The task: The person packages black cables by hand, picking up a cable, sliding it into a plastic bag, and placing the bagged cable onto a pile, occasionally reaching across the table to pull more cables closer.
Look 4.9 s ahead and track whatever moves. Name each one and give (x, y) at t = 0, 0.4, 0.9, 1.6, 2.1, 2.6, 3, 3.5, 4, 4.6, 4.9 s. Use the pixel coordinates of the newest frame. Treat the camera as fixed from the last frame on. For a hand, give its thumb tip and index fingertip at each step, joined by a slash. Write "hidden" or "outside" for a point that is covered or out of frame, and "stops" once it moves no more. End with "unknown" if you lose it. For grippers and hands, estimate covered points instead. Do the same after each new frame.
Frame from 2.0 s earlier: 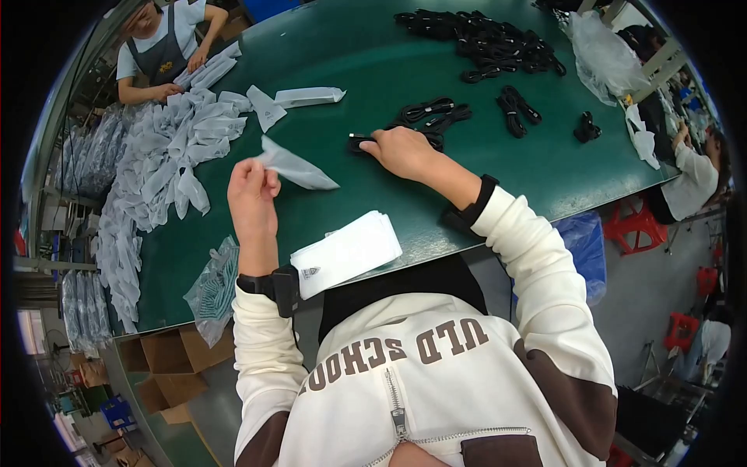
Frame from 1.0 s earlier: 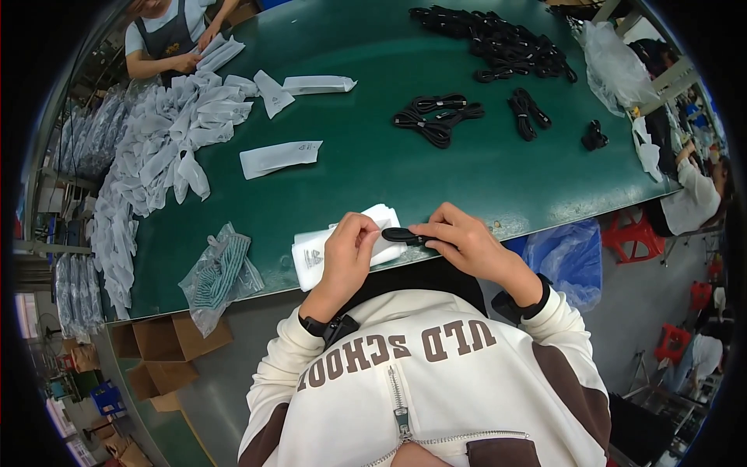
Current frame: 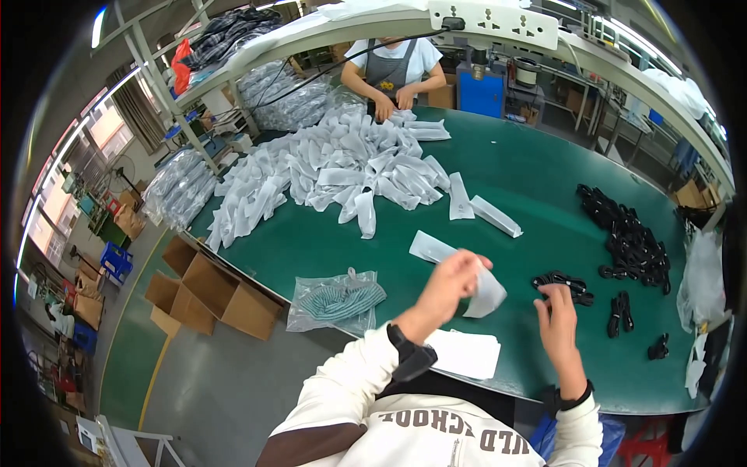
translucent plastic bag: (484, 291) (437, 276) stops
coiled black cable: (549, 299) (548, 304) (516, 360) (518, 355) (494, 367) (510, 364) (513, 319) hidden hidden hidden hidden
translucent plastic bag: (463, 353) (463, 353) (472, 347) (472, 345) (470, 344) (491, 345) (519, 325) (480, 276) (472, 271) stops
coiled black cable: (577, 295) (577, 295) (577, 295) (577, 295) (577, 295) (577, 295) (577, 295) (583, 295) (527, 342) (514, 364) (512, 372)
left hand: (484, 274)/(483, 274) (480, 349)/(480, 336) (474, 353)/(473, 351) (479, 351)/(479, 350) (477, 352)/(477, 350) (489, 349)/(491, 345) (505, 312)/(502, 313) (453, 283)/(450, 272) (474, 355)/(475, 352) (478, 355)/(478, 354) (475, 350)/(474, 348)
right hand: (537, 309)/(545, 288) (547, 308)/(549, 299) (512, 370)/(517, 347) (514, 366)/(521, 340) (499, 380)/(500, 358) (502, 363)/(509, 354) (513, 338)/(521, 327) (565, 299)/(573, 296) (540, 362)/(547, 359) (526, 387)/(534, 380) (523, 390)/(532, 383)

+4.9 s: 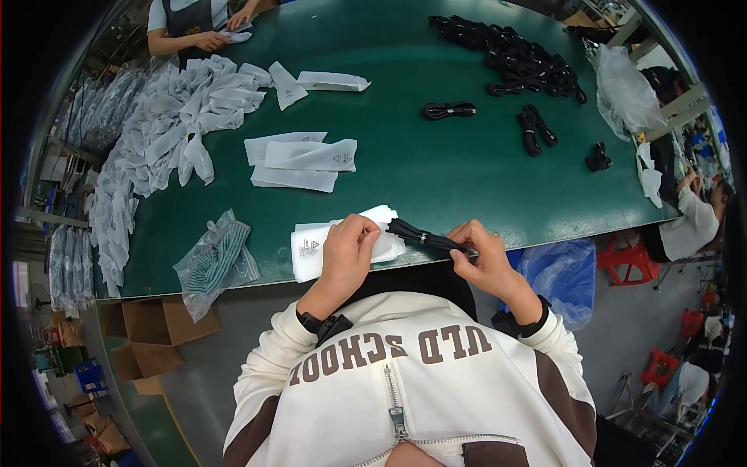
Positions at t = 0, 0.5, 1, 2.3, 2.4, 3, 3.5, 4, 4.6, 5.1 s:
coiled black cable: (430, 239) (425, 248) (413, 226) hidden hidden hidden hidden hidden hidden hidden
translucent plastic bag: (344, 242) (343, 243) (339, 224) (303, 167) stops
coiled black cable: (449, 111) (449, 111) (449, 111) (438, 213) (435, 216) (429, 218) (421, 245) (420, 245) hidden hidden
translucent plastic bag: hidden hidden hidden (351, 238) (350, 237) (348, 239) (345, 244) (347, 243) (367, 178) (312, 137)
left hand: (375, 234)/(372, 233) (374, 237)/(372, 234) (391, 223)/(390, 221) (397, 240)/(391, 238) (395, 237)/(388, 237) (381, 231)/(379, 231) (377, 236)/(373, 234) (389, 239)/(388, 238) (352, 145)/(355, 149) (397, 245)/(393, 230)
right hand: (454, 253)/(460, 242) (453, 258)/(456, 250) (419, 232)/(414, 218) (452, 228)/(455, 212) (452, 231)/(452, 213) (446, 233)/(445, 215) (439, 252)/(432, 236) (428, 248)/(421, 232) (448, 177)/(443, 153) (519, 156)/(522, 147)

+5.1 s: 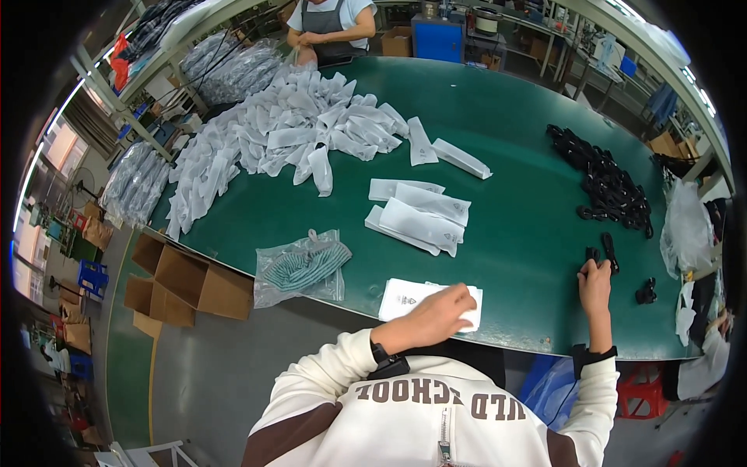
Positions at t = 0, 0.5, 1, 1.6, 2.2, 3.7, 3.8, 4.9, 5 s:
coiled black cable: (591, 259) (561, 290) (514, 312) (498, 318) (491, 331) hidden hidden hidden hidden
translucent plastic bag: (427, 305) (432, 306) (447, 305) (440, 303) (454, 287) (435, 205) (435, 205) hidden hidden
coiled black cable: (609, 251) (609, 251) (609, 251) (609, 251) (609, 251) (545, 276) (537, 278) hidden hidden
translucent plastic bag: hidden hidden hidden hidden hidden (428, 304) (427, 303) (456, 229) (418, 208)
left hand: (469, 321)/(472, 308) (469, 321)/(470, 313) (467, 319)/(466, 307) (461, 306)/(460, 301) (470, 317)/(472, 315) (459, 316)/(457, 311) (458, 315)/(456, 310) (428, 197)/(432, 200) (384, 177)/(388, 174)
right hand: (584, 277)/(589, 269) (562, 301)/(570, 290) (516, 323)/(521, 300) (500, 327)/(501, 312) (492, 337)/(489, 325) (564, 284)/(567, 276) (553, 292)/(555, 282) (534, 289)/(542, 272) (593, 271)/(604, 262)

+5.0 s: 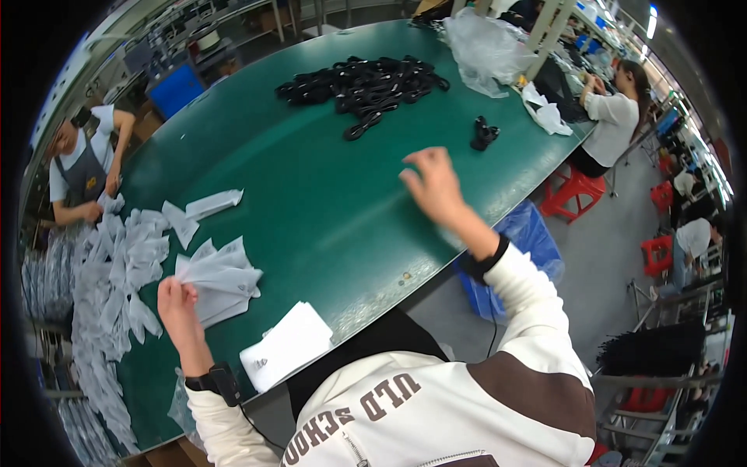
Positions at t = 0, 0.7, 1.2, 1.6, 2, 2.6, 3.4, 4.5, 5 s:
coiled black cable: hidden hidden (352, 199) (352, 199) (352, 199) (328, 240) (347, 300) hidden hidden
translucent plastic bag: (286, 346) (286, 346) (286, 346) (286, 346) (286, 346) (286, 346) (291, 327) (209, 287) (209, 287)
coiled black cable: hidden hidden (367, 240) (367, 240) (367, 240) (367, 240) (367, 240) (361, 244) (360, 285)
pile of black cables: (368, 86) (368, 86) (367, 94) (361, 101) (331, 130) (296, 161) stops
left hand: (176, 281)/(178, 275) (316, 377)/(292, 338) (306, 365)/(291, 333) (304, 366)/(290, 339) (310, 367)/(290, 337) (303, 337)/(287, 310) (311, 310)/(308, 310) (306, 313)/(296, 303) (311, 311)/(307, 310)
right hand: (406, 174)/(409, 158) (388, 181)/(385, 152) (418, 63)/(431, 56) (391, 72)/(397, 68) (349, 119)/(353, 108) (331, 236)/(337, 215) (364, 296)/(350, 290) (360, 250)/(337, 238) (363, 297)/(341, 283)

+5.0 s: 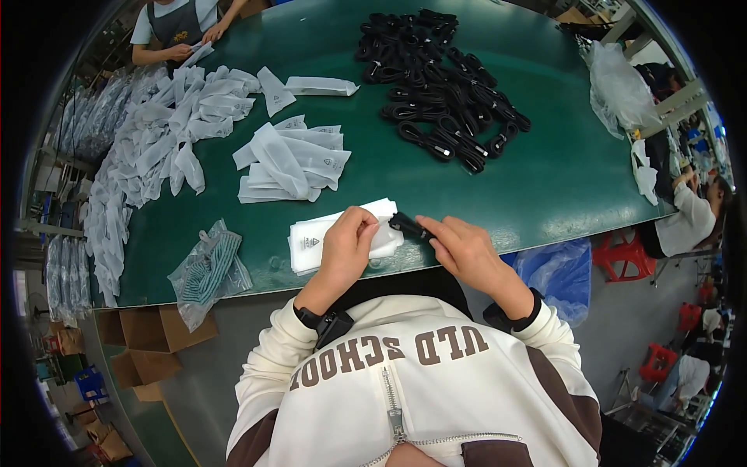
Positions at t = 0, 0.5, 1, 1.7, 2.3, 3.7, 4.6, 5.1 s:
translucent plastic bag: (343, 235) (354, 227) (367, 201) (353, 154) stops
coiled black cable: (425, 141) (425, 141) (425, 141) (420, 152) (420, 236) hidden hidden hidden
translucent plastic bag: hidden hidden hidden (344, 233) (342, 235) (293, 145) (302, 146) (302, 146)
coiled black cable: hidden hidden hidden hidden (458, 146) (456, 135) (427, 235) (417, 231)
translucent plastic bag: hidden hidden hidden hidden hidden (345, 235) (343, 236) (355, 220)
left hand: (375, 229)/(373, 226) (383, 220)/(379, 219) (364, 184)/(367, 187) (381, 237)/(377, 225) (383, 236)/(378, 232) (258, 137)/(262, 133) (376, 230)/(372, 228) (386, 231)/(384, 231)
right hand: (438, 238)/(425, 214) (416, 232)/(409, 210) (395, 212)/(389, 191) (436, 159)/(440, 149) (438, 239)/(439, 229) (459, 156)/(462, 144) (443, 247)/(443, 233) (419, 244)/(413, 224)

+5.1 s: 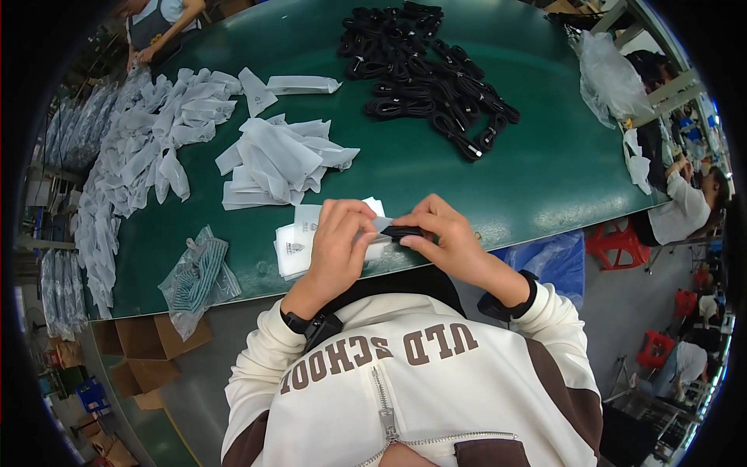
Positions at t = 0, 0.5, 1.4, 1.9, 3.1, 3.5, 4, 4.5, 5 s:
translucent plastic bag: (338, 222) (277, 176) (280, 181) hidden hidden hidden hidden hidden hidden
coiled black cable: (456, 135) (454, 134) (407, 249) hidden hidden hidden hidden hidden hidden
translucent plastic bag: hidden (333, 237) (331, 241) (288, 173) (287, 180) (287, 180) (287, 180) (287, 180) hidden
coiled black cable: (490, 131) (490, 131) (490, 131) (495, 126) (406, 251) (401, 235) (395, 247) (375, 227) hidden
translucent plastic bag: hidden hidden hidden (331, 238) (329, 237) (325, 231) (332, 241) (362, 239) (299, 186)
left hand: (371, 231)/(369, 232) (265, 167)/(259, 157) (375, 241)/(372, 238) (256, 157)/(257, 151) (374, 240)/(371, 237) (355, 229)/(352, 227) (366, 233)/(363, 232) (364, 220)/(360, 221) (296, 212)/(309, 179)
right hand: (405, 243)/(399, 223) (463, 158)/(461, 140) (419, 249)/(407, 231) (474, 141)/(477, 123) (412, 243)/(406, 237) (421, 224)/(409, 234) (416, 244)/(411, 236) (397, 233)/(392, 212) (410, 167)/(409, 144)

